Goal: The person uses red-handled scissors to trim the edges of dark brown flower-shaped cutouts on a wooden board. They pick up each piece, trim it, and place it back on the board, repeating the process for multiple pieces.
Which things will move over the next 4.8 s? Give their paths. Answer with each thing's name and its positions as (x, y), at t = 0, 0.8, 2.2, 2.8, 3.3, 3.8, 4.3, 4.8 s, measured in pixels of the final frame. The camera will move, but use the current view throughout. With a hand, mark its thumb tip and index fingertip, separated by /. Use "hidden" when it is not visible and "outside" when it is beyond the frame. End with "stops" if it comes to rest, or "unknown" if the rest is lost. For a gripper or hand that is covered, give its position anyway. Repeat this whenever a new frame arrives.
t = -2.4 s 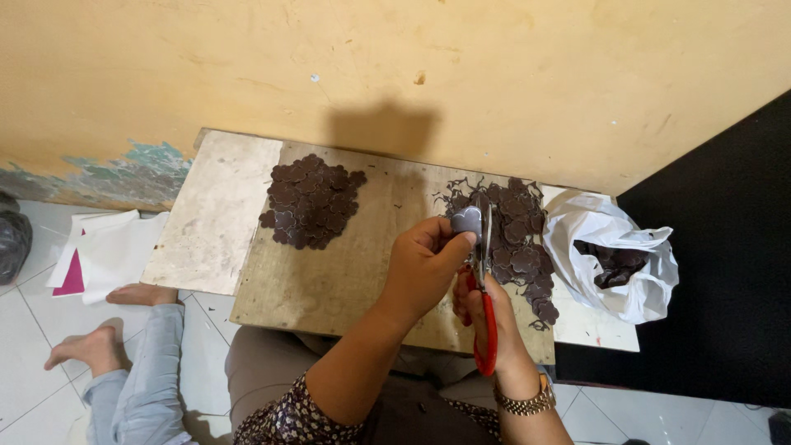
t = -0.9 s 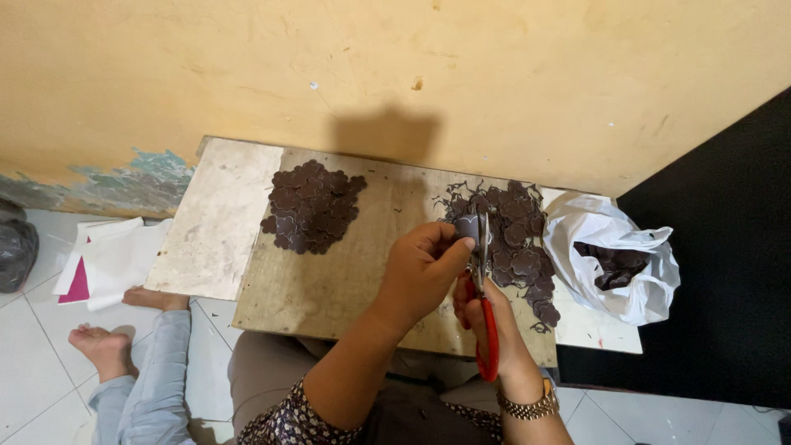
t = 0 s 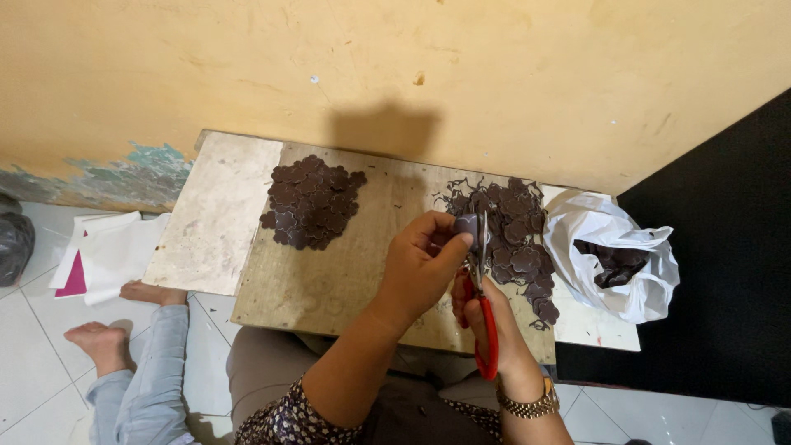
right hand: (473, 301)/(457, 299) (477, 303)/(446, 292) (473, 301)/(448, 293) (471, 298)/(446, 283) (473, 295)/(446, 289) (475, 284)/(456, 284) (467, 289)/(459, 296) (467, 287)/(462, 297)

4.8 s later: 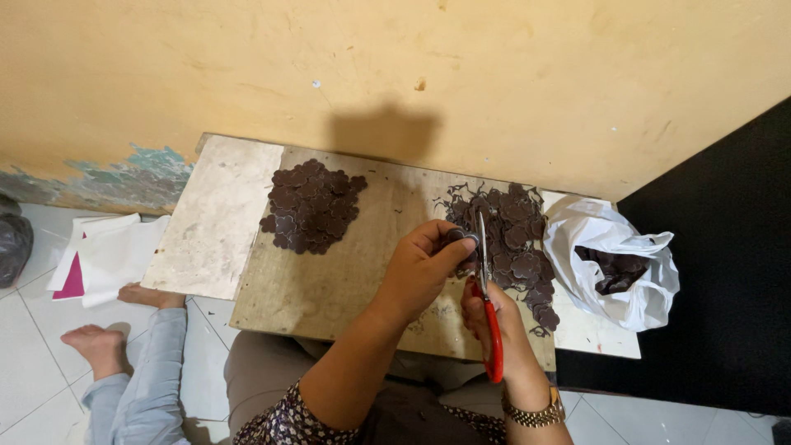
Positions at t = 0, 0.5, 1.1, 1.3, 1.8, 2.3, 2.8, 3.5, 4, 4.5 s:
dark brown flower-shaped cutout: (462, 240) (468, 243) (457, 242) (455, 240) (450, 246) (451, 243) (466, 235) (474, 235) stops
right hand: (470, 296)/(465, 306) (477, 301)/(472, 308) (471, 298)/(469, 309) (468, 299)/(466, 311) (466, 307)/(464, 316) (467, 299)/(464, 311) (473, 297)/(459, 305) (484, 294)/(467, 301) (487, 299)/(465, 302) (487, 307)/(463, 304)

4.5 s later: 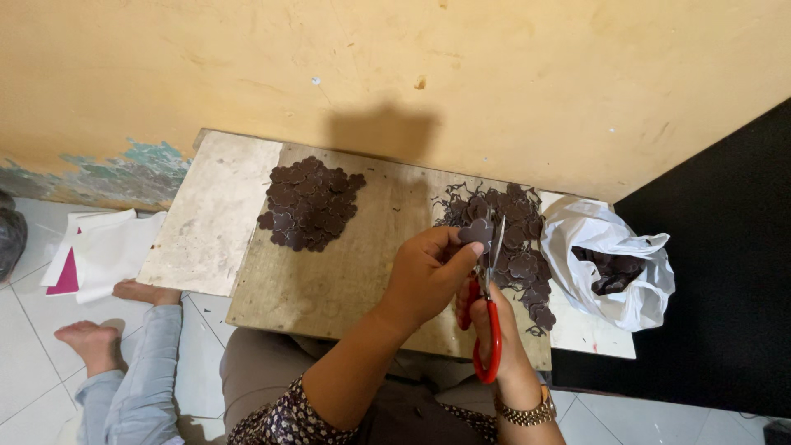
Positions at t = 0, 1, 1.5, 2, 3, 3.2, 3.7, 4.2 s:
dark brown flower-shaped cutout: (477, 234) (472, 237) (473, 239) (475, 238) (469, 241) (474, 245) (481, 251) (474, 252)

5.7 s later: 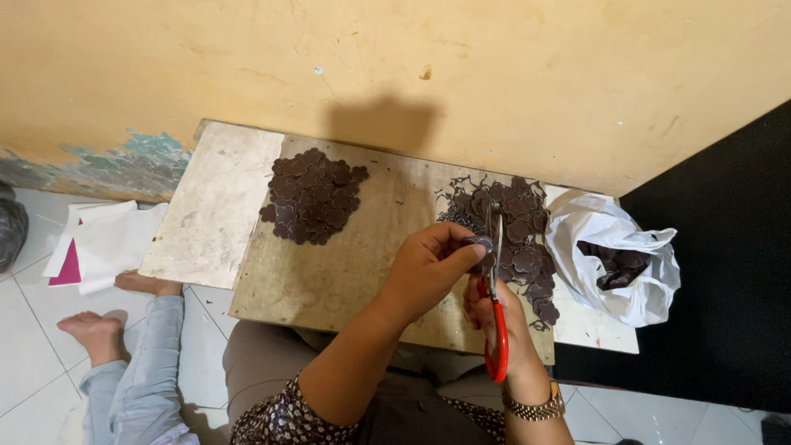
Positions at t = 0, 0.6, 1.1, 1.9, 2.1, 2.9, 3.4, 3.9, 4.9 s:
red-handled scissors: (493, 290) (492, 292) (492, 291) (509, 291) (512, 295) (505, 290) (506, 296) (500, 295) (503, 288)
dark brown flower-shaped cutout: (478, 246) (473, 246) (466, 242) (487, 235) (503, 244) (503, 236) (500, 244) (485, 241) (500, 232)
left hand: (477, 251)/(478, 248) (474, 246)/(475, 243) (474, 243)/(473, 239) (495, 250)/(492, 231) (510, 260)/(504, 240) (504, 248)/(499, 259) (497, 252)/(492, 269) (489, 252)/(487, 259) (496, 241)/(493, 250)
right hand: (487, 299)/(470, 302) (481, 297)/(467, 302) (474, 294)/(470, 302) (497, 295)/(482, 306) (507, 299)/(486, 301) (505, 301)/(473, 287) (508, 303)/(473, 300) (498, 301)/(475, 308) (503, 299)/(474, 294)

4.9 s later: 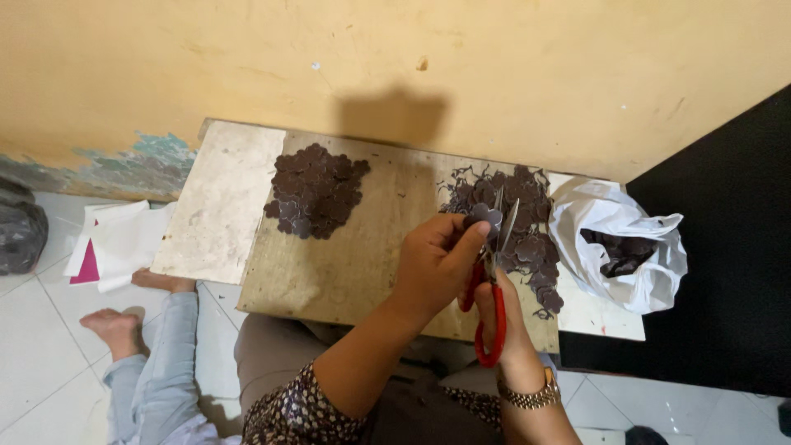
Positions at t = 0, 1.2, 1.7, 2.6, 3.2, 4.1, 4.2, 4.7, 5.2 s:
red-handled scissors: (489, 276) (470, 239) (461, 223) (461, 214) (461, 226) (466, 231) (467, 228) (467, 232) (462, 222)
dark brown flower-shaped cutout: (484, 220) (460, 176) (453, 163) (451, 150) (441, 161) (445, 169) (446, 165) (448, 175) (449, 167)
left hand: (480, 229)/(479, 238) (455, 189)/(454, 198) (448, 179)/(450, 193) (442, 172)/(446, 183) (437, 172)/(438, 179) (443, 182)/(442, 191) (442, 178)/(444, 188) (451, 184)/(445, 184) (450, 181)/(446, 184)
right hand: (487, 287)/(462, 282) (465, 246)/(444, 249) (457, 230)/(435, 231) (457, 216)/(439, 229) (450, 229)/(442, 244) (456, 232)/(442, 241) (453, 230)/(445, 243) (454, 234)/(439, 239) (449, 234)/(437, 237)

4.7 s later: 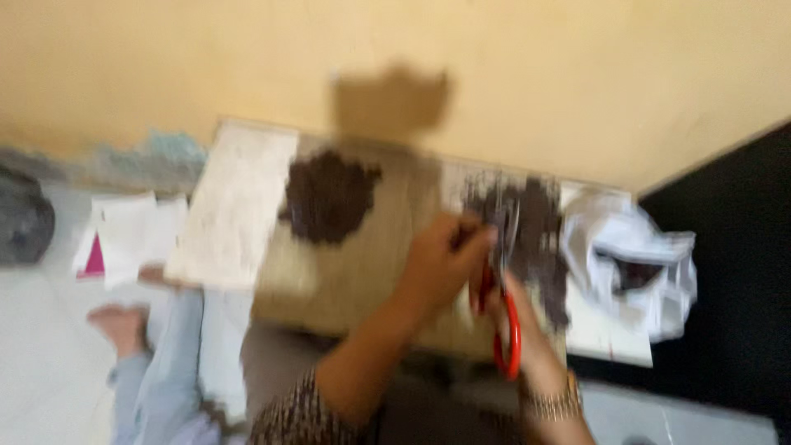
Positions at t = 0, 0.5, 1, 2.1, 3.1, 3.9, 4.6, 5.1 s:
red-handled scissors: (502, 284) (497, 274) (502, 284) (517, 282) (501, 287) (499, 332) (507, 316) (508, 310)
dark brown flower-shaped cutout: (486, 227) (487, 220) (498, 232) (509, 233) (482, 239) (486, 279) (497, 267) (506, 273)
left hand: (489, 238)/(482, 234) (488, 235)/(482, 235) (501, 240)/(497, 238) (504, 241)/(502, 236) (475, 243)/(478, 240) (483, 289)/(481, 285) (491, 276)/(488, 275) (500, 280)/(495, 284)
right hand: (490, 288)/(471, 286) (487, 290)/(470, 284) (500, 296)/(469, 284) (497, 294)/(482, 267) (472, 300)/(496, 277) (494, 369)/(469, 329) (506, 354)/(468, 301) (506, 335)/(474, 301)

